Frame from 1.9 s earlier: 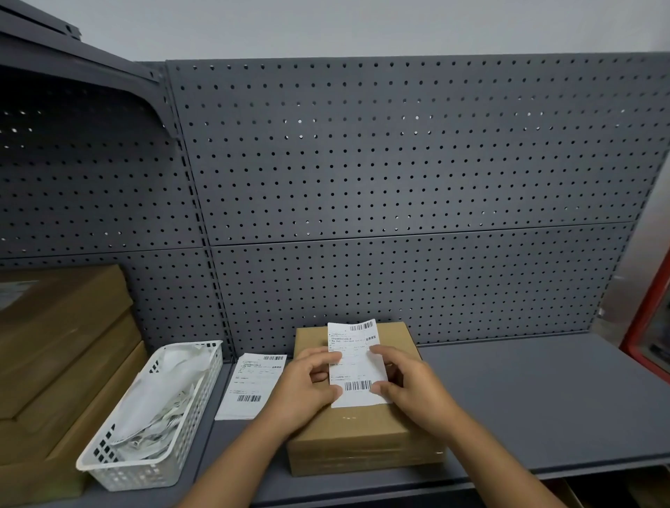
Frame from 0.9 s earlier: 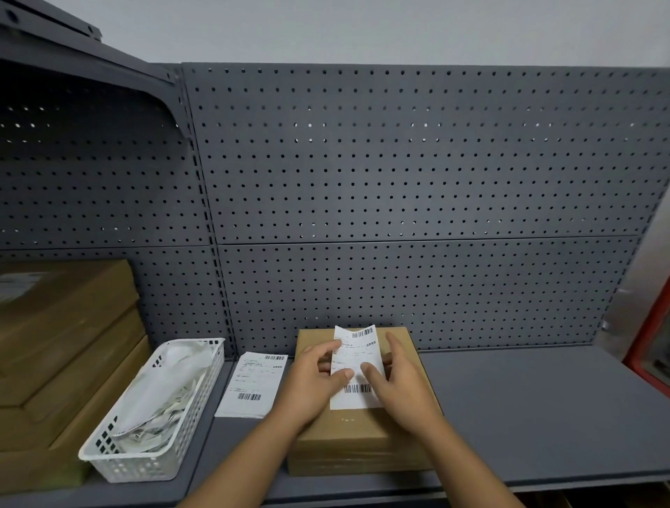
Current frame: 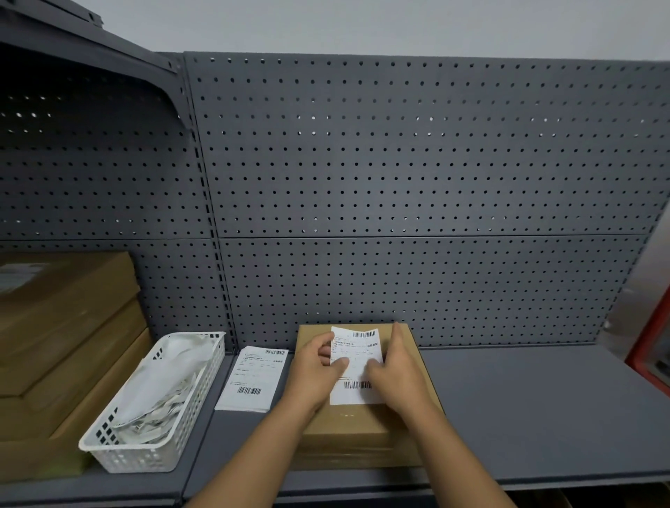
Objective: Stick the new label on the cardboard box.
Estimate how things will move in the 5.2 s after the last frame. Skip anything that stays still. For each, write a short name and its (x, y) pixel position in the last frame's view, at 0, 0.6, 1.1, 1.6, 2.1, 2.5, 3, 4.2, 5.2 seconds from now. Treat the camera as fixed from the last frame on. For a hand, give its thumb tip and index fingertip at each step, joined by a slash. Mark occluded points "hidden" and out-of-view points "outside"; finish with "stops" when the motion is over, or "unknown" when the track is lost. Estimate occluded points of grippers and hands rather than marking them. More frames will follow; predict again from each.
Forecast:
left hand: (343, 362)/(335, 338) (348, 361)/(334, 331) (341, 347)/(333, 329) (335, 347)/(330, 331) (345, 329)/(315, 327) (331, 327)/(314, 327) (348, 330)/(317, 323) (354, 368)/(353, 346) (350, 385)/(353, 362)
right hand: (375, 362)/(400, 320) (363, 358)/(397, 315) (367, 340)/(398, 309) (377, 348)/(383, 329) (363, 330)/(386, 333) (387, 338)/(386, 335) (366, 326)/(386, 332) (364, 363)/(360, 359) (364, 388)/(358, 362)

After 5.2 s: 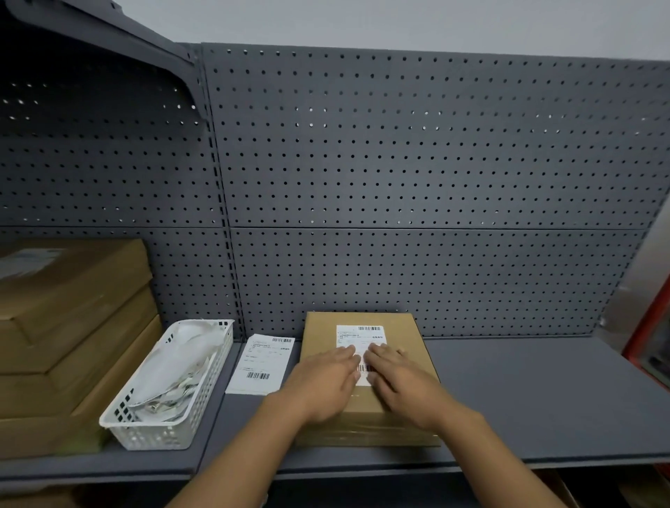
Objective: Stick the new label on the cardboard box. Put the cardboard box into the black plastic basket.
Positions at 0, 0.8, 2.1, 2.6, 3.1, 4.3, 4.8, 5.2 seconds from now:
white shipping label: (361, 353) (363, 353) (365, 356) (364, 355) (365, 354) (552, 473) outside hidden
brown cardboard box: (365, 381) (365, 381) (369, 380) (366, 380) (368, 379) outside outside hidden
left hand: (358, 368)/(360, 348) (362, 386)/(365, 371) (328, 360)/(318, 347) (324, 371)/(328, 367) (322, 370)/(329, 365) (467, 441)/(476, 434) outside unknown
right hand: (371, 372)/(365, 348) (379, 383)/(365, 378) (400, 368)/(408, 358) (410, 375)/(409, 370) (415, 377)/(411, 370) outside unknown

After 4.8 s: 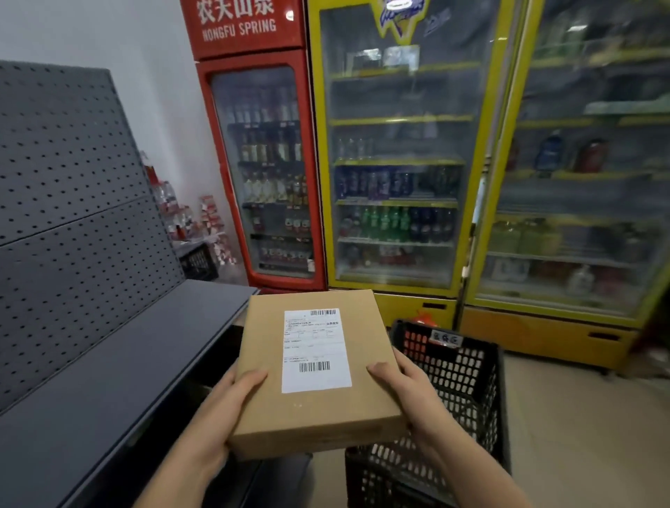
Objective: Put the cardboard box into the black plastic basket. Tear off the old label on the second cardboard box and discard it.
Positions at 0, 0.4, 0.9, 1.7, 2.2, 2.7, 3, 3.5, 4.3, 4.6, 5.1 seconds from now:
white shipping label: (315, 349) (419, 328) (446, 329) (441, 377) (432, 402) (425, 427) (424, 427) (425, 417) (425, 417) (425, 417) hidden
brown cardboard box: (317, 374) (427, 345) (450, 338) (443, 374) (434, 397) (427, 420) (427, 419) (427, 410) (427, 410) (427, 410) hidden
left hand: (265, 371)/(269, 358) (380, 342)/(374, 335) (409, 335)/(407, 330) (410, 367)/(405, 361) (409, 387)/(401, 389) (400, 414)/(393, 414) (399, 418)/(389, 414) (408, 405)/(406, 409) (380, 318)/(376, 311) (348, 303)/(343, 294) (224, 350)/(206, 339)
right hand: (371, 366)/(371, 347) (473, 353)/(476, 332) (492, 354)/(496, 340) (480, 390)/(484, 390) (472, 419)/(474, 423) (462, 443)/(470, 449) (460, 430)/(467, 451) (454, 433)/(463, 429) (432, 326)/(436, 314) (399, 305)/(401, 295) (293, 328)/(288, 311)

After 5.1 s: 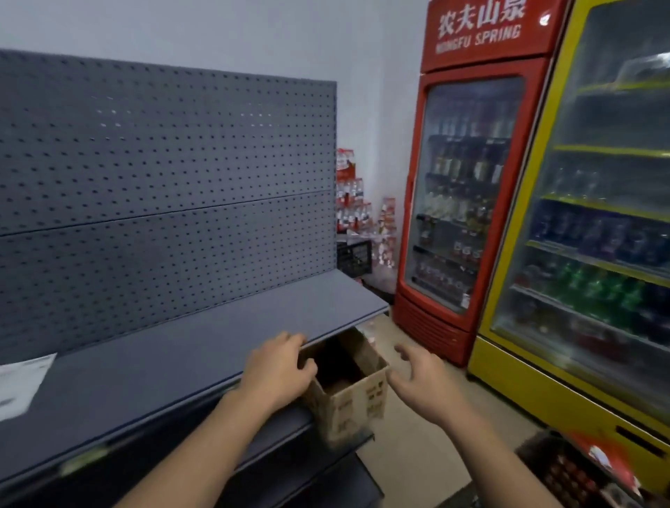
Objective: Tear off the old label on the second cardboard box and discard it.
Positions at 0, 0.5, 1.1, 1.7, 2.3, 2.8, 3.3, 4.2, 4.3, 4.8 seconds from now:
brown cardboard box with torn label: hidden outside outside outside outside outside outside (115, 327) (123, 334) (133, 348)
torn old shipping label: hidden outside outside outside outside outside outside (101, 311) (110, 319) (121, 334)
left hand: (315, 354)/(308, 335) (50, 410)/(38, 380) outside outside outside outside outside (24, 356)/(42, 335) (36, 363)/(52, 342) (52, 369)/(55, 358)
right hand: (388, 369)/(393, 347) (176, 381)/(189, 344) outside outside outside outside outside (166, 298)/(176, 287) (173, 307)/(184, 297) (179, 324)/(187, 317)

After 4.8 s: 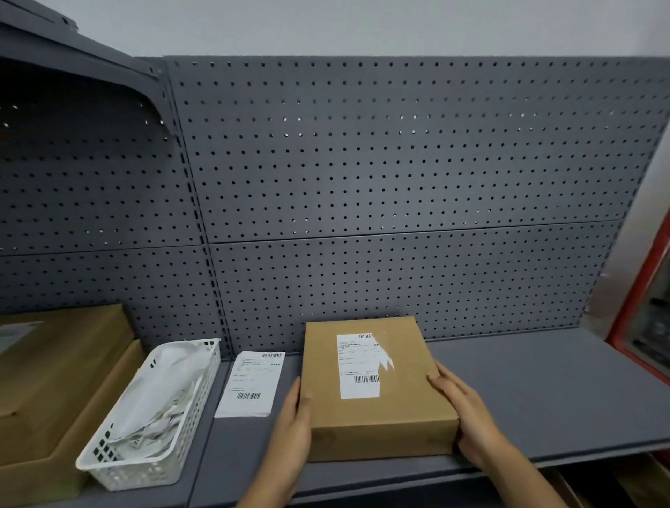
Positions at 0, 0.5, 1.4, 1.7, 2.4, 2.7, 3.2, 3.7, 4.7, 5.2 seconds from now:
small torn label scrap: hidden hidden hidden hidden hidden hidden hidden (386, 342) (263, 347) hidden
left hand: (308, 389)/(305, 373) (309, 391)/(301, 374) (365, 384)/(372, 356) (364, 385)/(371, 359) (364, 387)/(372, 360) (365, 386)/(372, 359) (365, 386)/(370, 359) (366, 385)/(365, 352) (261, 348)/(262, 354) (174, 384)/(178, 400)
right hand: (427, 375)/(425, 362) (421, 375)/(426, 352) (394, 368)/(386, 355) (392, 367)/(386, 357) (389, 358)/(388, 358) (387, 363)/(387, 361) (397, 342)/(393, 348) (387, 333)/(389, 339) (348, 320)/(342, 335) (331, 324)/(326, 348)

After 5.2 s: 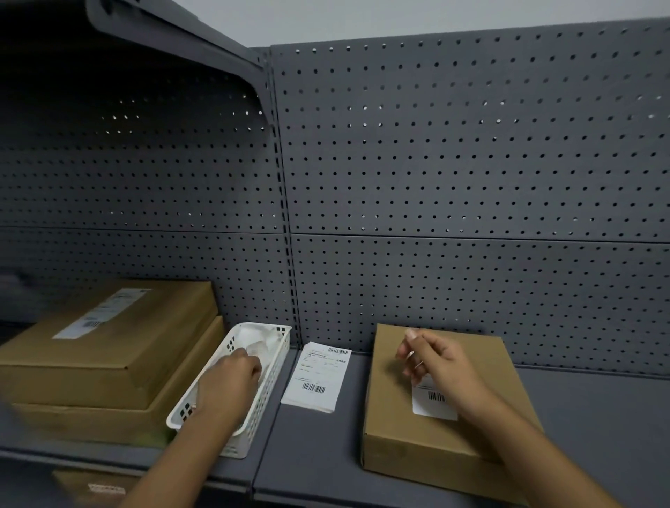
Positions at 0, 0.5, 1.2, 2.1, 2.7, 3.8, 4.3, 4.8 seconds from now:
torn old shipping label: (432, 393) (432, 393) (439, 382) stops
left hand: (250, 365)/(252, 380) (248, 362)/(264, 371) (386, 381)/(393, 369) (410, 386)/(418, 377) (409, 385)/(416, 378) (412, 382)/(416, 375) (429, 394)/(424, 362) (429, 394)/(424, 363)
right hand: (410, 332)/(402, 357) (440, 340)/(435, 366) (472, 392)/(462, 378) (466, 391)/(459, 383) (461, 382)/(471, 389) (462, 388)/(461, 385) (468, 366)/(470, 374) (465, 378)/(463, 376)

